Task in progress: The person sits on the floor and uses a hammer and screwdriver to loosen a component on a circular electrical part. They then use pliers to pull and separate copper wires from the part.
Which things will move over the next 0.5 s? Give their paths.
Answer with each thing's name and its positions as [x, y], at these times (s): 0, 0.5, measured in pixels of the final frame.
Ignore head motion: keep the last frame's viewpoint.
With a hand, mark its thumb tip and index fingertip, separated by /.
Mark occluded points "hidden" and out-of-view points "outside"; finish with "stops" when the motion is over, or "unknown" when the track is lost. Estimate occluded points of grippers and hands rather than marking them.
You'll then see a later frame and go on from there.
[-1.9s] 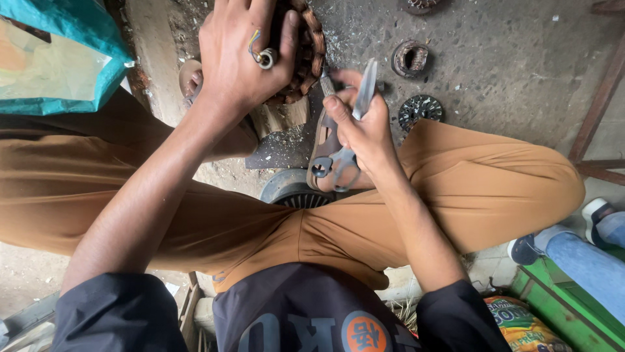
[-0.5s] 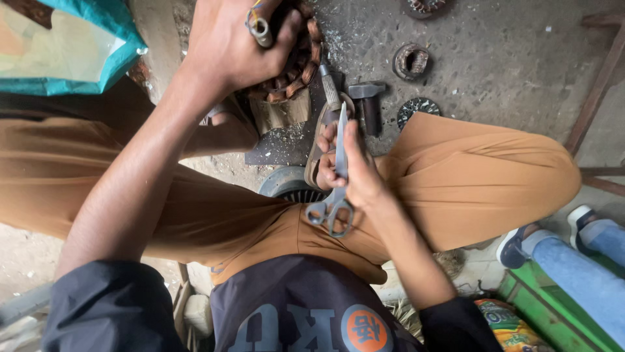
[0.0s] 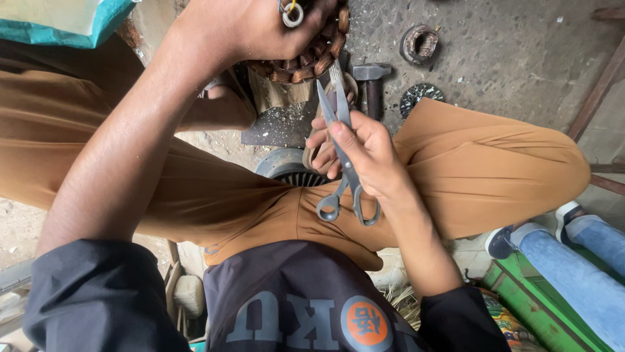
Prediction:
grey metal scissors: [345, 161] [344, 138]
round motor stator with copper windings: [294, 32] [311, 45]
right hand: [337, 124]/[320, 124] [333, 103]/[325, 120]

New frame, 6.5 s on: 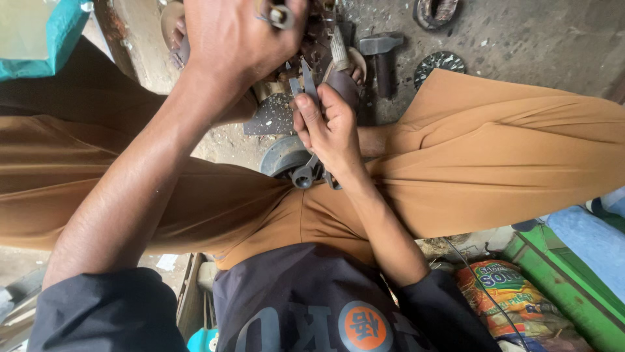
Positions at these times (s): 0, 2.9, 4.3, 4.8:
grey metal scissors: [311, 127] [310, 132] [314, 119] [322, 118]
right hand: [305, 102]/[298, 112] [293, 91]/[286, 99] [307, 84]/[298, 95] [311, 80]/[304, 91]

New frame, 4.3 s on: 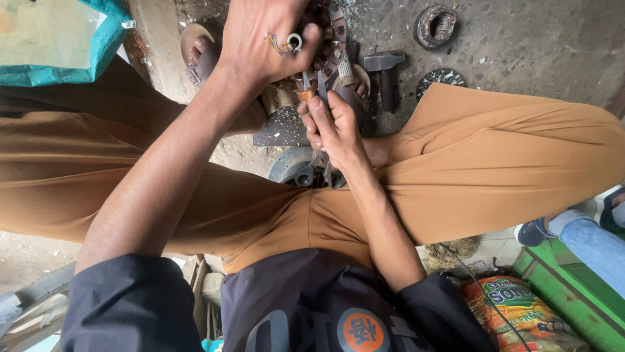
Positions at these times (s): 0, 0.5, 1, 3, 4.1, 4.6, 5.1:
grey metal scissors: [320, 132] [328, 131] [319, 122] [318, 137] [312, 142] [313, 135] [316, 144]
round motor stator with copper windings: hidden hidden [289, 23] [287, 36] hidden hidden [285, 34]
right hand: [314, 99]/[305, 110] [318, 96]/[311, 106] [306, 86]/[299, 97] [305, 96]/[302, 107] [302, 103]/[294, 107] [303, 97]/[296, 104] [303, 103]/[298, 111]

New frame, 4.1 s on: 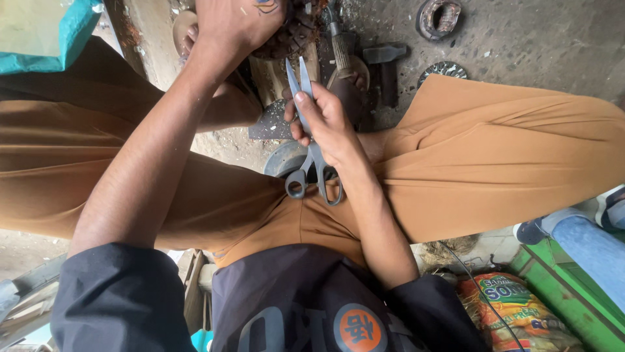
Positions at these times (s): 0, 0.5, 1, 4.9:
grey metal scissors: [310, 135] [311, 128] [314, 137] [317, 124]
round motor stator with copper windings: hidden hidden [282, 22] [299, 20]

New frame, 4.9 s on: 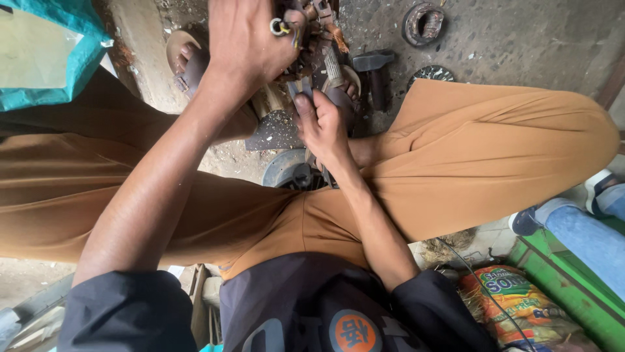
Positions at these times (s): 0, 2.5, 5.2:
grey metal scissors: [311, 132] [311, 132] [350, 60]
round motor stator with copper windings: [288, 34] [279, 32] [270, 26]
left hand: [285, 8]/outside outside/[280, 11] [275, 38]/outside
right hand: [298, 97]/[292, 108] [295, 85]/[294, 97] [325, 41]/[341, 27]

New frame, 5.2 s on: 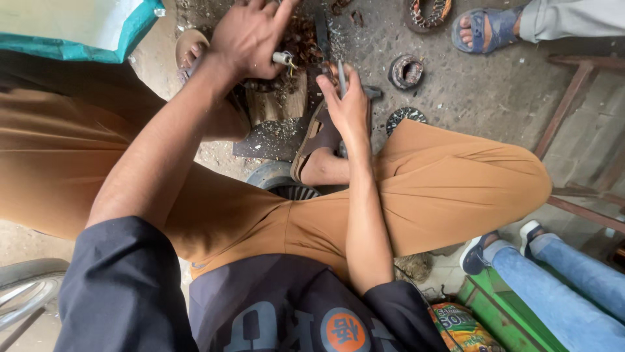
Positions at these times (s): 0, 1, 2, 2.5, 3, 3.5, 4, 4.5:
grey metal scissors: [343, 93] [326, 134] [329, 215] [354, 136] [333, 101] [323, 99] [349, 110] [360, 116]
round motor stator with copper windings: [276, 51] [278, 66] [292, 57] [282, 45] [282, 53] [285, 63] [276, 65] [289, 75]
left hand: [278, 62]/outside [288, 72]/outside [240, 36]/[260, 42] outside/[252, 3] [256, 14]/[255, 5] [276, 24]/[265, 19] [245, 16]/[243, 8] [277, 32]/[268, 26]
right hand: [324, 73]/[338, 65] [330, 77]/[320, 90] [353, 167]/[330, 166] [347, 130]/[334, 121] [319, 100]/[326, 99] [315, 99]/[323, 102] [352, 105]/[340, 104] [328, 109]/[339, 107]

